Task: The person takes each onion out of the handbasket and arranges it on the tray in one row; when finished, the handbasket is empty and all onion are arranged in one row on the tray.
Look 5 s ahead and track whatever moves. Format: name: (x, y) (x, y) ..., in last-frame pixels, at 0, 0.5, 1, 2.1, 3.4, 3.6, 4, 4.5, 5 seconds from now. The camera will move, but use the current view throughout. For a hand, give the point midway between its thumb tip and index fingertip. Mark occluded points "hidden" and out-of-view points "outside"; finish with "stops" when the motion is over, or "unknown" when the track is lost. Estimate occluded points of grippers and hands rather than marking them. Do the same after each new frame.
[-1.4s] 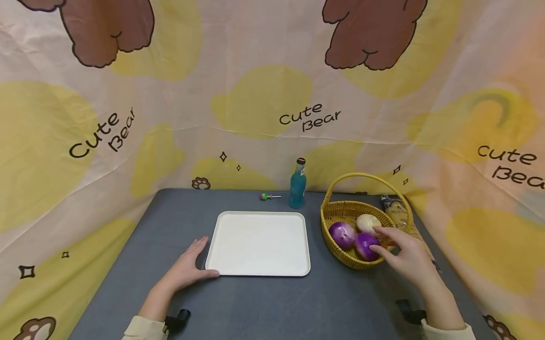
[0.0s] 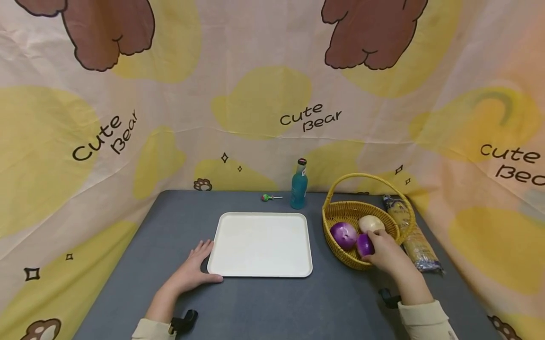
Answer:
deep purple onion: (366, 245) (365, 241) (363, 235) (335, 229) (291, 228) (283, 229) (272, 232) (255, 234) (245, 233)
right hand: (361, 245) (358, 241) (356, 234) (328, 230) (283, 228) (276, 230) (264, 232) (248, 234) (237, 233)

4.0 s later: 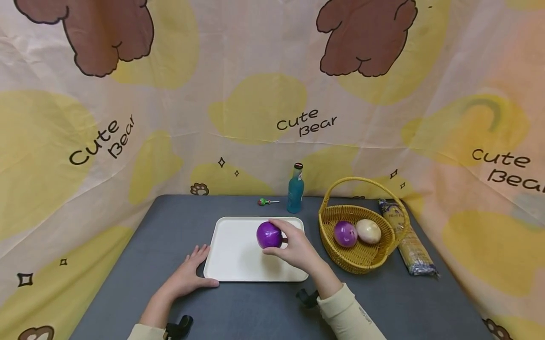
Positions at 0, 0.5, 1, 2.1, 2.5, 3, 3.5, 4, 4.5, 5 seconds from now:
deep purple onion: (269, 235) (252, 238) (242, 237) (228, 237) (222, 240) stops
right hand: (261, 236) (245, 237) (234, 237) (220, 235) (219, 237) (222, 237) (230, 233) (241, 230) (254, 234) (272, 231)

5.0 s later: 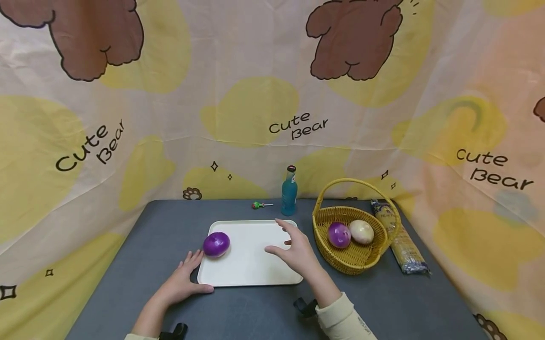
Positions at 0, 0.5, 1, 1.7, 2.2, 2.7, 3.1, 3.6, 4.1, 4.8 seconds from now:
purple and white onion: (339, 235) (339, 235) (339, 235) (339, 235) (339, 235) (337, 234) (337, 233) (336, 226) (328, 226) (307, 230)
right hand: (267, 234) (285, 227) (303, 226) (325, 222) (333, 226) (332, 231) (332, 232) (333, 225) (325, 223) (304, 227)

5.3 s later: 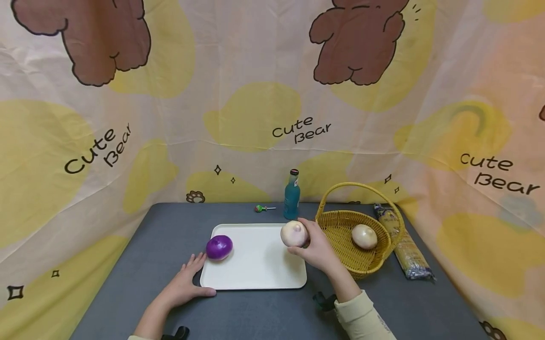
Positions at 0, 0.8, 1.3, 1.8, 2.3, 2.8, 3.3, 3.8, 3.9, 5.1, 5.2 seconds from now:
purple and white onion: (294, 234) (281, 234) (270, 236) (261, 238) (253, 243) stops
right hand: (289, 234) (275, 234) (266, 235) (256, 238) (249, 243) (247, 245) (248, 245) (252, 245) (253, 244) (272, 234) (275, 234)

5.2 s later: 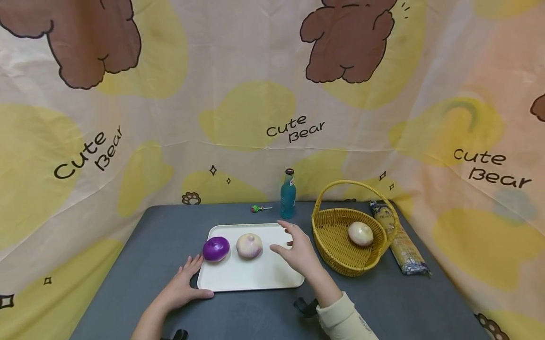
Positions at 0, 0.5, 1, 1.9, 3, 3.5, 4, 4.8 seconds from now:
right hand: (271, 234) (285, 232) (300, 228) (323, 223) (337, 220) (342, 218) (347, 219) (350, 228)

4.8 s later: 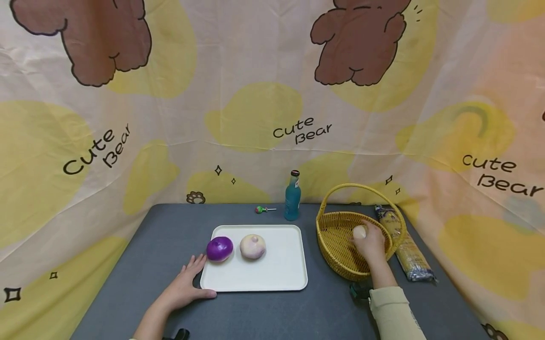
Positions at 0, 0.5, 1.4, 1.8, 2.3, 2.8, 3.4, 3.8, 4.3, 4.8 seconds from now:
white onion: (361, 234) (357, 232) (351, 226) (345, 229) (336, 232) (323, 232) (308, 235) (301, 237) (292, 240) (287, 244)
right hand: (354, 231) (352, 230) (345, 222) (340, 224) (330, 229) (315, 231) (300, 233) (293, 235) (285, 238) (279, 243)

